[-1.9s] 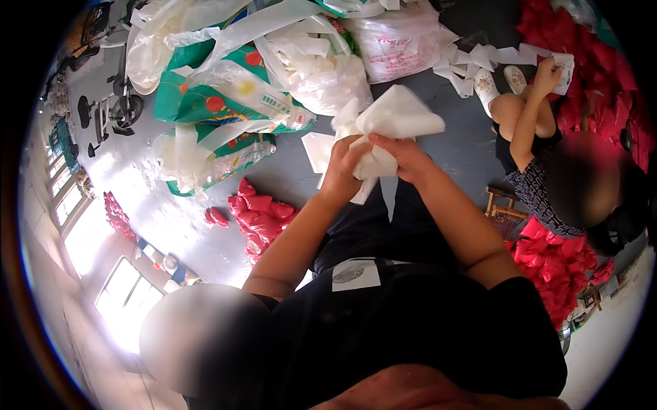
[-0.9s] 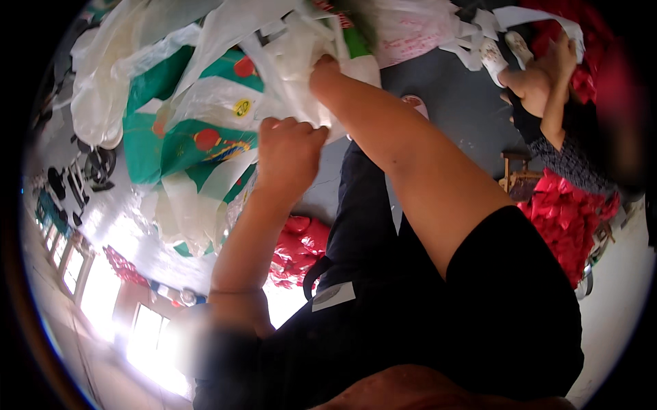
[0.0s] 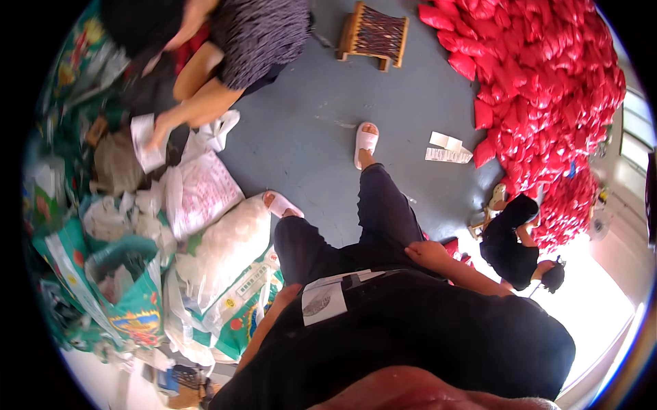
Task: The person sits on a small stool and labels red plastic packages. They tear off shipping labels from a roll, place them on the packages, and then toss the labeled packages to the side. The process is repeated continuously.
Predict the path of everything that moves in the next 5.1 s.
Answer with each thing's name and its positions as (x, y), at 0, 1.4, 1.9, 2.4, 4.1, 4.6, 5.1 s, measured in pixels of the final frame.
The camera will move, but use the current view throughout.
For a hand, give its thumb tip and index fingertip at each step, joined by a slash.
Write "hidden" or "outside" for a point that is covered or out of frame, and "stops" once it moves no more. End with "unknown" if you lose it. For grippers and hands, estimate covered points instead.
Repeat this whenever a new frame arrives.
left hand: (303, 278)/(306, 279) (496, 33)/(490, 23) (483, 3)/(482, 4) outside/(466, 4) unknown
right hand: (404, 248)/(410, 251) (518, 116)/(517, 137) (444, 112)/(438, 113) (444, 76)/(443, 79) (512, 76)/(515, 78) (509, 94)/(511, 98) (534, 133)/(532, 137)

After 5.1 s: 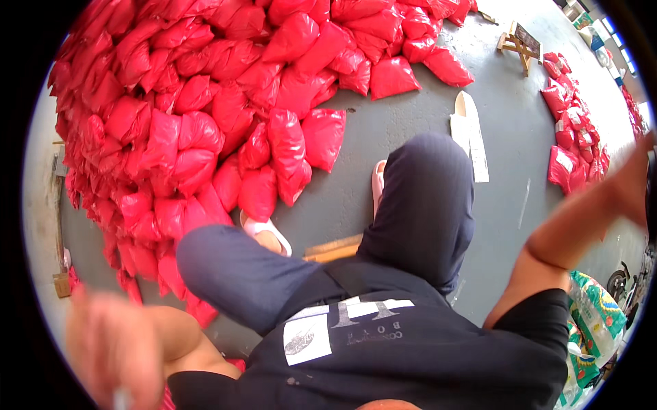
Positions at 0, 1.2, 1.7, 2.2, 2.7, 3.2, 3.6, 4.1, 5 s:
folded strip of shipping labels: (468, 135) (468, 135) (466, 136) (462, 130) (447, 61) (297, 81) (286, 117) (289, 138) (279, 110)
red plastic package: (324, 138) (382, 120) stops
right hand: (543, 57)/(530, 49) (400, 126)/(401, 123) (453, 142)/(472, 148) (447, 137)/(465, 145) (445, 73)/(446, 67) (308, 114)/(318, 92) (466, 93)/(471, 91) (448, 135)/(459, 135) (443, 90)/(444, 87)

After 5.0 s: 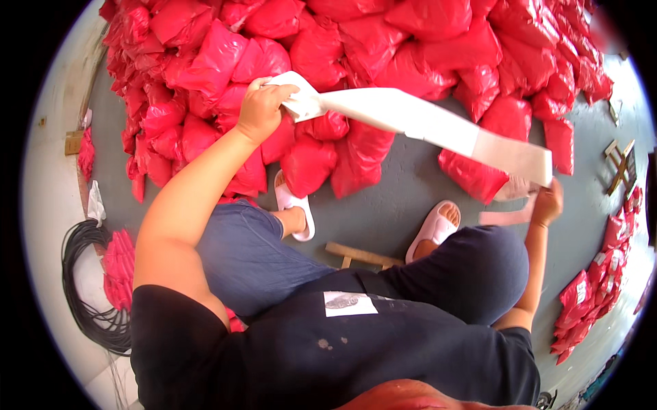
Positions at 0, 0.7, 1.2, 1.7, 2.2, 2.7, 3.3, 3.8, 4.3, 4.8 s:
folded strip of shipping labels: (380, 108) (209, 194) (277, 177) (313, 239) (363, 230) (342, 309) (315, 199) (462, 191) (435, 194) (443, 191)
red plastic package: (472, 174) (472, 174) (472, 174) (472, 174) (472, 174) (472, 174) (472, 174) (472, 174) (472, 174) (467, 161)
left hand: (287, 99)/(298, 89) (192, 87)/(187, 81) (260, 57)/(259, 50) (278, 113)/(296, 108) (369, 242)/(365, 216) (342, 168)/(346, 159) (290, 124)/(323, 109) (448, 111)/(464, 132) (418, 212)/(438, 188) (422, 205)/(423, 202)
right hand: (547, 183)/(550, 181) (382, 304)/(370, 294) (393, 228)/(391, 211) (400, 180)/(396, 148) (529, 160)/(514, 138) (485, 281)/(481, 232) (418, 255)/(399, 221) (464, 177)/(454, 173) (449, 176)/(444, 184) (482, 157)/(491, 155)

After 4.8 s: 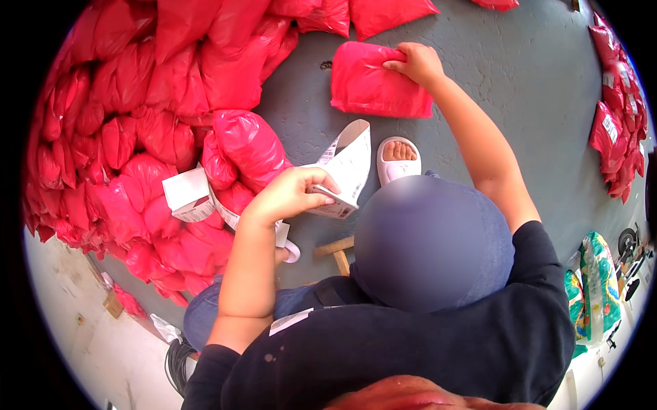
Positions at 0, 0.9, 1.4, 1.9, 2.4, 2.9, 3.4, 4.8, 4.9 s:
folded strip of shipping labels: (334, 179) (361, 135) (356, 143) (326, 189) (231, 339) (180, 329) (176, 273) (354, 162) (358, 166)
red plastic package: (380, 80) (410, 56) (410, 56) (414, 63) (420, 140) hidden hidden hidden hidden
red plastic package: (251, 146) (251, 146) (251, 146) (251, 146) (251, 146) (251, 146) (252, 142) (423, 87) (423, 87)
left hand: (333, 200)/(334, 193) (373, 108)/(373, 114) (328, 124)/(331, 150) (327, 212)/(316, 218) (219, 351)/(225, 350) (168, 328)/(150, 311) (201, 313)/(181, 286) (367, 145)/(366, 124) (370, 144)/(371, 135)
right hand: (391, 65)/(403, 51) (391, 99)/(393, 95) (427, 66)/(437, 60) (399, 64)/(422, 43) (470, 103)/(459, 106) (545, 33)/(532, 31) (276, 131)/(291, 124) (387, 133)/(386, 127) (389, 135)/(392, 130)

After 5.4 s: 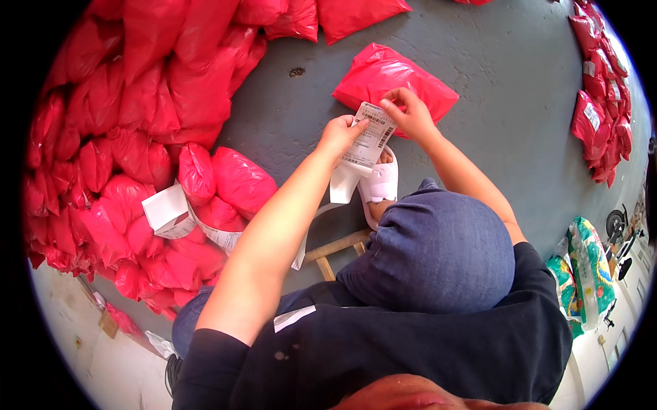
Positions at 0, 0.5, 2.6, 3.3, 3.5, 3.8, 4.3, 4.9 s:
folded strip of shipping labels: (357, 154) (355, 155) (217, 341) (295, 210) (317, 193) (330, 172) (330, 189) (276, 243)
red plastic package: (244, 180) (244, 180) (252, 169) (343, 80) (343, 80) (343, 80) (343, 80) (343, 71)
left hand: (368, 118)/(367, 127) (342, 121)/(348, 145) (230, 353)/(231, 349) (292, 206)/(266, 159) (323, 168)/(312, 141) (338, 130)/(344, 137) (316, 186)/(324, 198) (284, 236)/(284, 244)
right hand: (383, 105)/(389, 101) (401, 80)/(406, 80) (245, 157)/(259, 155) (307, 168)/(299, 165) (330, 154)/(330, 140) (349, 115)/(350, 109) (353, 77)/(354, 71) (328, 105)/(319, 71)

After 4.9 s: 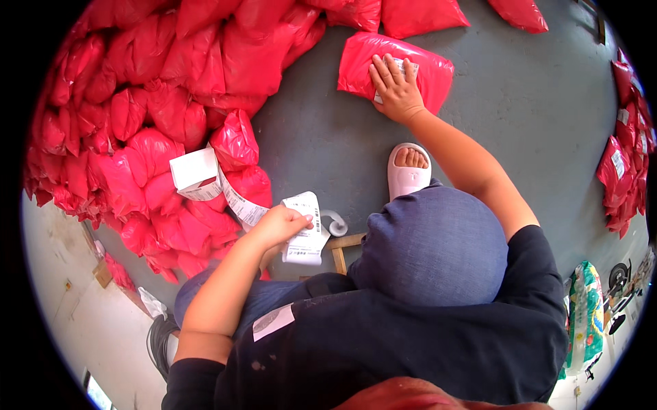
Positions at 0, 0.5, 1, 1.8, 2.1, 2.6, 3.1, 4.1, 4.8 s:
folded strip of shipping labels: (300, 225) (249, 254) (303, 222) (345, 173) (344, 174) (348, 148) (298, 216) (317, 212) (308, 184)
red plastic package: (395, 72) (379, 88) hidden hidden hidden hidden hidden hidden hidden
red plastic package: (423, 15) (423, 15) (423, 15) (426, 49) (382, 77) (382, 77) (383, 80) (630, 124) hidden
red plastic package: (518, 13) (518, 13) (518, 13) (518, 13) (518, 13) (518, 13) (518, 13) (518, 13) (503, 0)
left hand: (310, 220)/(308, 228) (251, 280)/(258, 267) (291, 243)/(308, 219) (346, 190)/(340, 135) (348, 172)/(341, 137) (355, 110)/(358, 129) (305, 196)/(299, 209) (301, 225)/(330, 203) (301, 181)/(296, 138)
right hand: (376, 101)/(374, 67) (396, 88)/(392, 85) (647, 149)/(640, 141) (385, 74)/(389, 68) (356, 156)/(355, 142) (394, 91)/(397, 88) (371, 92)/(390, 59) unknown

